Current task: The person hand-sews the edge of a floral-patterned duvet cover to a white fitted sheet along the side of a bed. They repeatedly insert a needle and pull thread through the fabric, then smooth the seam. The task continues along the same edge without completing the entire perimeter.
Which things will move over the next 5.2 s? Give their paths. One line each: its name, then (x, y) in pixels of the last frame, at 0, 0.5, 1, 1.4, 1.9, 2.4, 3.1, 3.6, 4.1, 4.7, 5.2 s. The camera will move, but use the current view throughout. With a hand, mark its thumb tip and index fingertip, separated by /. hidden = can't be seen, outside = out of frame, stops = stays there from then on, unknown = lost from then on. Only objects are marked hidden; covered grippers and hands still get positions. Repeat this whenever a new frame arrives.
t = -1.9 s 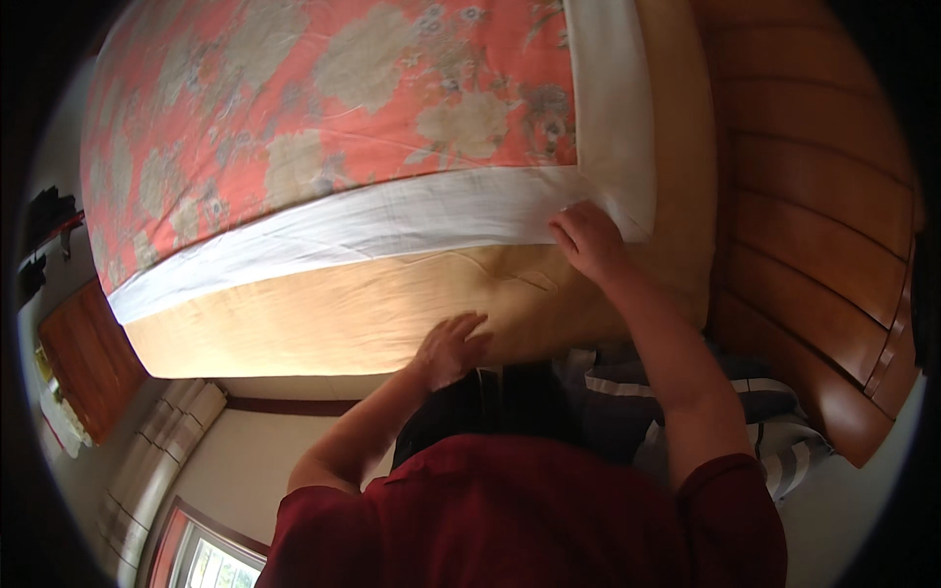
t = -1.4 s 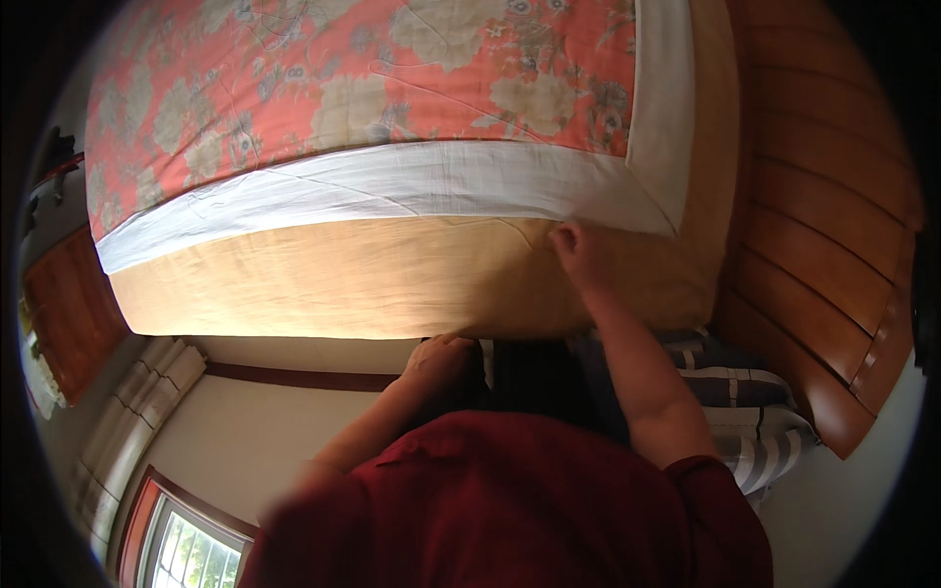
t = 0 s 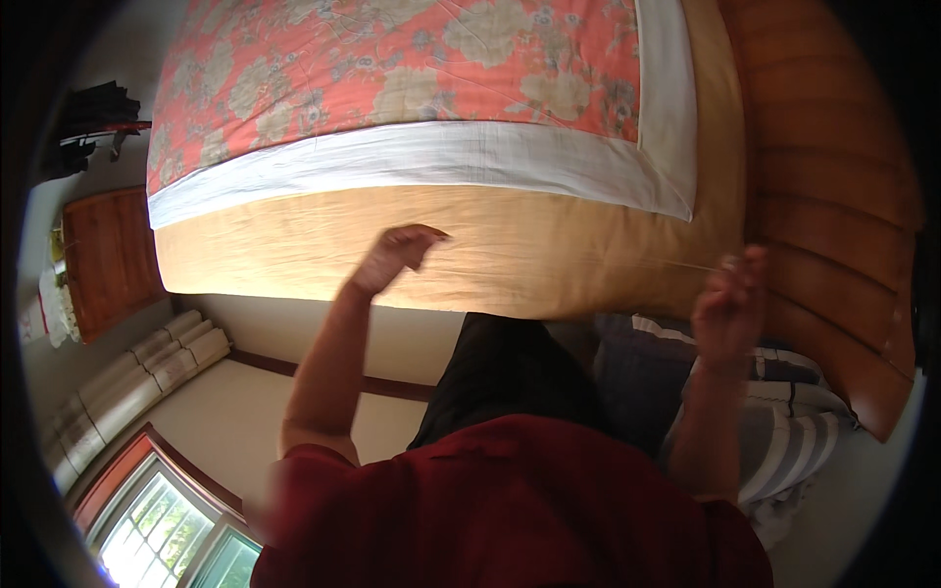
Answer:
sewing needle with white thread: (743, 260) (784, 279) (749, 230) (687, 158) (571, 119) (561, 104) (573, 138) (579, 140) (577, 140) (574, 141) (561, 136)
pink floral quilt with white border: (434, 88) (434, 88) (434, 88) (434, 88) (457, 80) (474, 85) (493, 99) stops
right hand: (760, 274)/(753, 254) (810, 289)/(802, 278) (739, 252)/(732, 251) (684, 167)/(679, 176) (574, 126)/(577, 127) (574, 120)/(570, 123) (598, 145)/(590, 140) (604, 146)/(593, 140) (601, 144)/(590, 139) (595, 145)/(587, 140) (585, 140)/(577, 136)

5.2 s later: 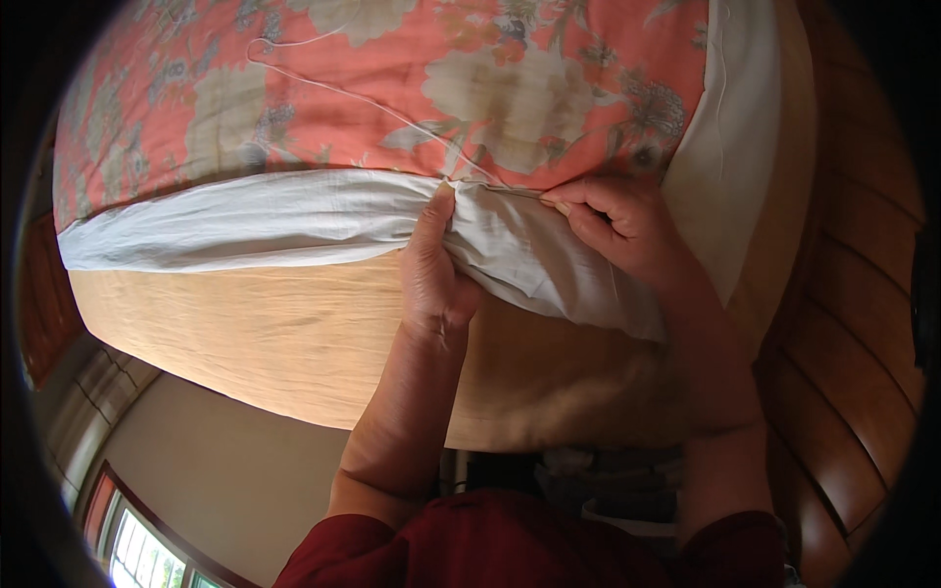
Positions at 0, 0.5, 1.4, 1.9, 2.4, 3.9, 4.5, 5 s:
sewing needle with white thread: (522, 193) (516, 190) (519, 197) (527, 197) (495, 187) (527, 190) (515, 181) (530, 182)
pink floral quilt with white border: (397, 106) (394, 106) (371, 106) (356, 104) (352, 107) (336, 95) stops
left hand: (436, 191)/(461, 181) (441, 192)/(456, 179) (451, 198)/(469, 180) (443, 193)/(471, 178) (458, 199)/(467, 177) (439, 173)/(473, 160) (446, 176)/(474, 162) (439, 174)/(472, 160)
right hand: (571, 206)/(555, 197) (562, 206)/(544, 194) (560, 212)/(548, 199) (561, 211)/(553, 199) (535, 203)/(524, 189) (554, 194)/(543, 190) (543, 185)/(535, 183) (560, 188)/(547, 182)

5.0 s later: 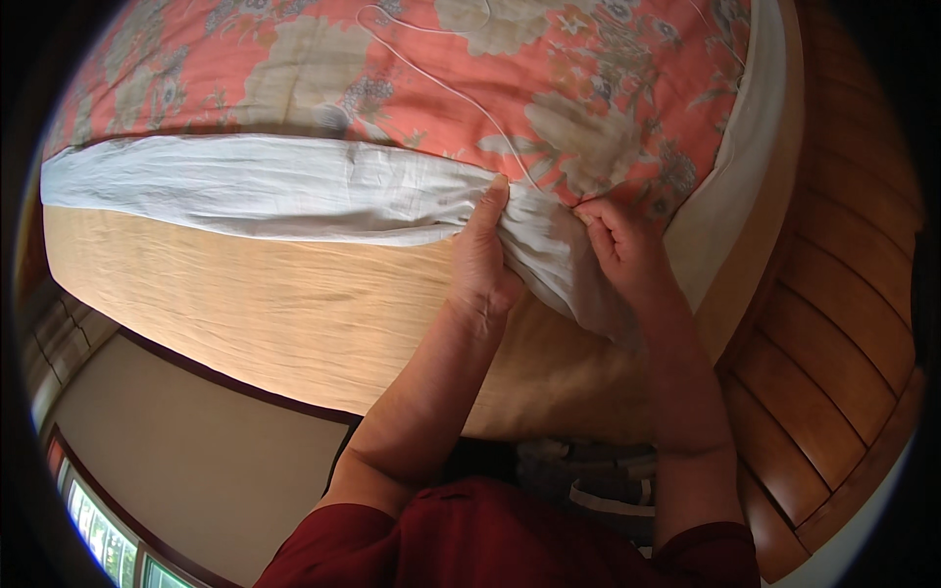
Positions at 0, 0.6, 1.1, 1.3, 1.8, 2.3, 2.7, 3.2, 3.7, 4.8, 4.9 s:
sewing needle with white thread: (569, 207) (566, 204) (563, 201) (569, 200) (569, 197) (552, 192) (518, 182) (328, 130) (891, 388) (534, 184) (529, 188)
pink floral quilt with white border: (448, 96) (446, 93) (444, 92) (444, 92) (442, 91) (439, 91) (431, 88) (434, 73) (416, 73) (413, 80) (414, 82)
left hand: (500, 185)/(524, 178) (505, 184)/(524, 179) (505, 184)/(518, 175) (502, 181)/(523, 174) (508, 182)/(524, 174) (498, 184)/(525, 170) (505, 189)/(510, 178) (515, 186)/(511, 169) (456, 210)/(486, 184) (414, 172)/(443, 160) (419, 174)/(445, 163)
right hand: (593, 217)/(583, 210) (589, 207)/(582, 202) (587, 205)/(578, 198) (591, 205)/(584, 198) (590, 200)/(581, 195) (557, 197)/(564, 189) (538, 190)/(548, 188) (345, 126)/(353, 120) unknown

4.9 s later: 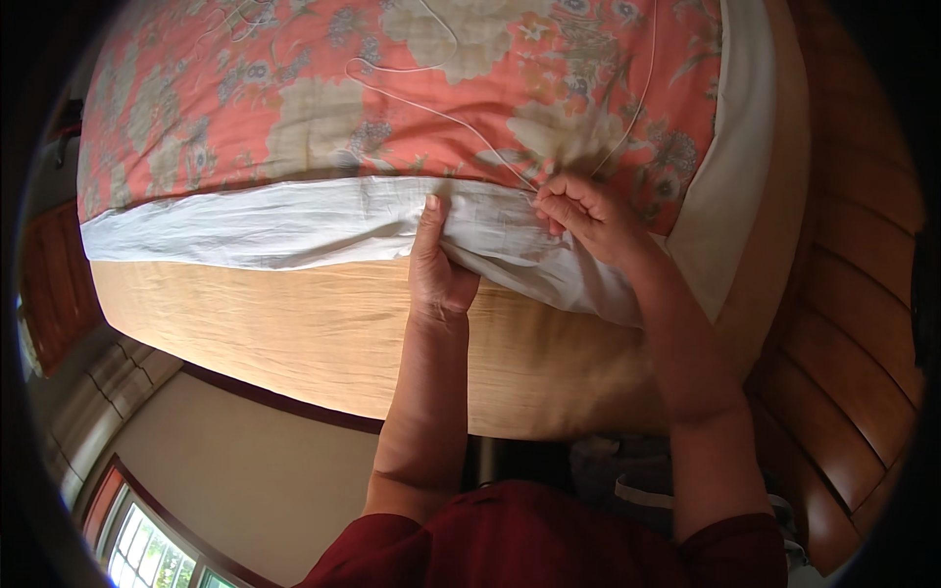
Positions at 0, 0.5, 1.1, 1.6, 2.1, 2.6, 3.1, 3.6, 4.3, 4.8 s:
sewing needle with white thread: (535, 194) (546, 192) (530, 205) (536, 208) (528, 205) (513, 197) (513, 197) (500, 193) stops
left hand: (432, 198)/(457, 184) (441, 198)/(463, 187) (437, 200)/(456, 186) (435, 198)/(453, 185) (436, 200)/(455, 186) (435, 201)/(461, 183) (436, 200)/(460, 184) (444, 200)/(463, 186) (454, 202)/(463, 186) (456, 201)/(460, 186)
right hand: (547, 202)/(541, 205) (559, 204)/(554, 205) (564, 221)/(548, 212) (570, 222)/(554, 210) (563, 217)/(548, 208) (540, 205)/(535, 201) (541, 208)/(529, 202) (530, 204)/(520, 195) (528, 201)/(522, 193) (523, 197)/(518, 189)

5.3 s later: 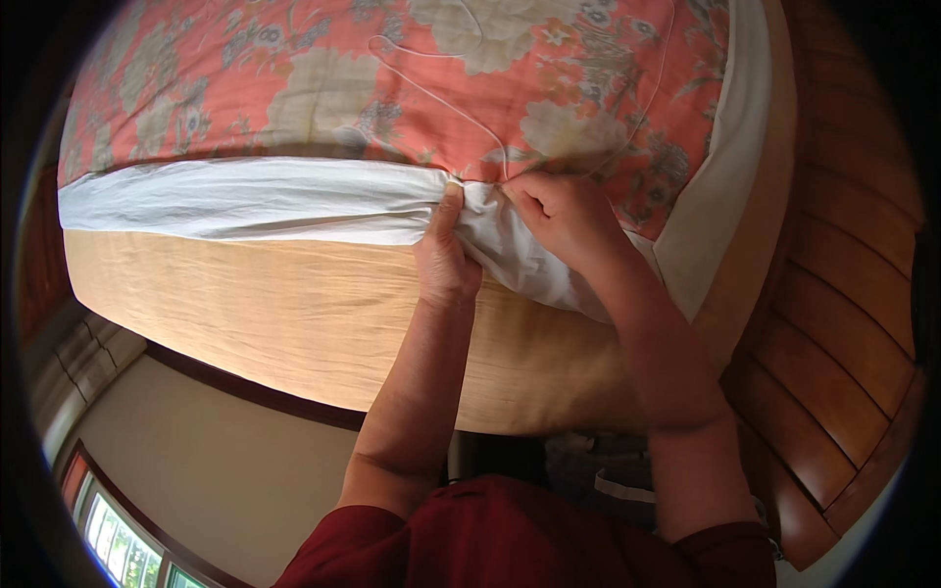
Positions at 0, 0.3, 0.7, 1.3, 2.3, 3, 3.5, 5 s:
sewing needle with white thread: (497, 185) (498, 186) (507, 186) (516, 189) (508, 184) (513, 182) (505, 180) (452, 160)
pink floral quilt with white border: (421, 103) (412, 102) (407, 99) (394, 91) (375, 92) (367, 93) (359, 94) (319, 87)
left hand: (441, 190)/(461, 181) (451, 192)/(458, 179) (434, 176)/(468, 166) (441, 172)/(472, 162) (445, 175)/(478, 165) (449, 172)/(481, 160) (452, 170)/(483, 161) (472, 176)/(474, 168)
right hand: (516, 196)/(513, 189) (520, 192)/(514, 185) (532, 193)/(519, 182) (533, 194)/(525, 192) (524, 190)/(520, 184) (523, 189)/(521, 181) (519, 187)/(515, 179) (463, 168)/(465, 163)

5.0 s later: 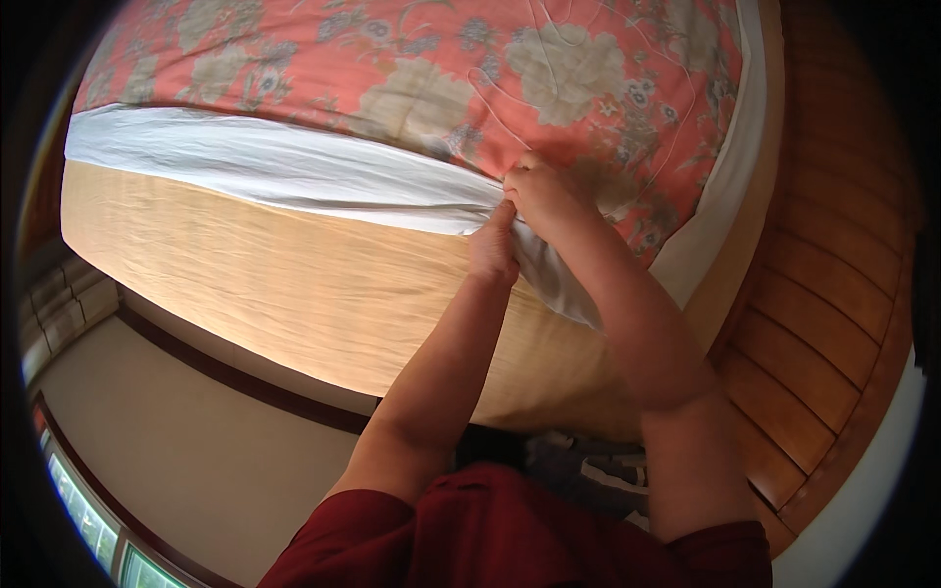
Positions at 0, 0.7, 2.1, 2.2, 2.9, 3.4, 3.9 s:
sewing needle with white thread: (504, 185) (728, 183) (752, 562) (751, 559) (660, 503) (504, 470) (621, 375)
pink floral quilt with white border: (456, 103) (459, 90) (573, 91) stops
left hand: (514, 201)/(511, 194) (510, 199)/(494, 192) (535, 234)/(525, 215) (540, 253)/(535, 237) (195, 191)/(194, 219) (160, 503)/(167, 503) (220, 295)/(222, 283)
right hand: (513, 193)/(514, 189) (752, 177)/(751, 148) (753, 568)/(751, 555) (759, 568)/(757, 558) (674, 500)/(660, 499) (520, 475)/(502, 468) (620, 379)/(617, 379)

